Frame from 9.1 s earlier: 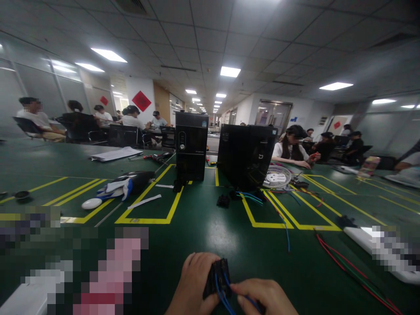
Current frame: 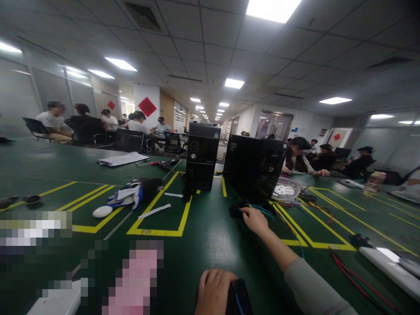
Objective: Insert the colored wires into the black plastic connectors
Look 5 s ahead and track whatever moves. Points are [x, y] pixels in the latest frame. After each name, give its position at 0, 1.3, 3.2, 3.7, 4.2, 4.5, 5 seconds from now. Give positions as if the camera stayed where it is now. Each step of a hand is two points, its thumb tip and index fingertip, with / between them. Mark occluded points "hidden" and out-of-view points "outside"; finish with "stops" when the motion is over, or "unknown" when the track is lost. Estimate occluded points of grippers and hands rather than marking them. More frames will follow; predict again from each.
blue wire: [264, 219] hidden [270, 233] stops
blue wire: [240, 305] [237, 299] [251, 305] [250, 310] [249, 314] [257, 300] [258, 299]
left hand: outside/[238, 284] [232, 288]/[237, 282] outside/[237, 291] outside/[237, 292] outside/[238, 292] outside/[239, 291] outside/[239, 292]
right hand: [241, 213]/[242, 210] [236, 215]/[238, 212] outside/[240, 306] unknown

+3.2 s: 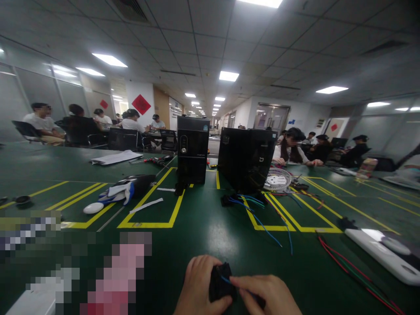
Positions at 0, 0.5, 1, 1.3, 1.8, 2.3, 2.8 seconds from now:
blue wire: [235, 284] [234, 289] [233, 293] [242, 280] stops

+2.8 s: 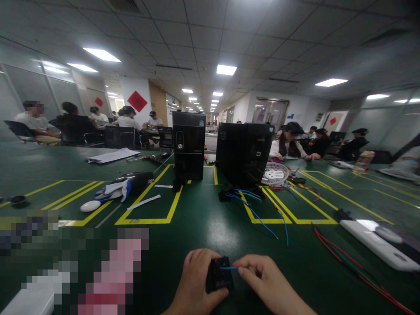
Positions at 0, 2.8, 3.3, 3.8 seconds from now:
blue wire: [238, 268] [238, 266] [237, 272] [236, 278]

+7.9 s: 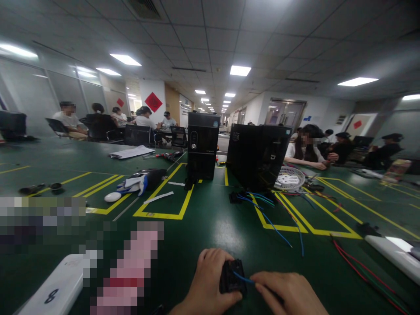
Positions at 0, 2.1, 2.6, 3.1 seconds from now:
blue wire: [253, 282] [247, 280] [252, 275] [244, 279]
right hand: [257, 286]/[249, 294] [254, 282]/[244, 281] [260, 282]/[250, 283] unknown

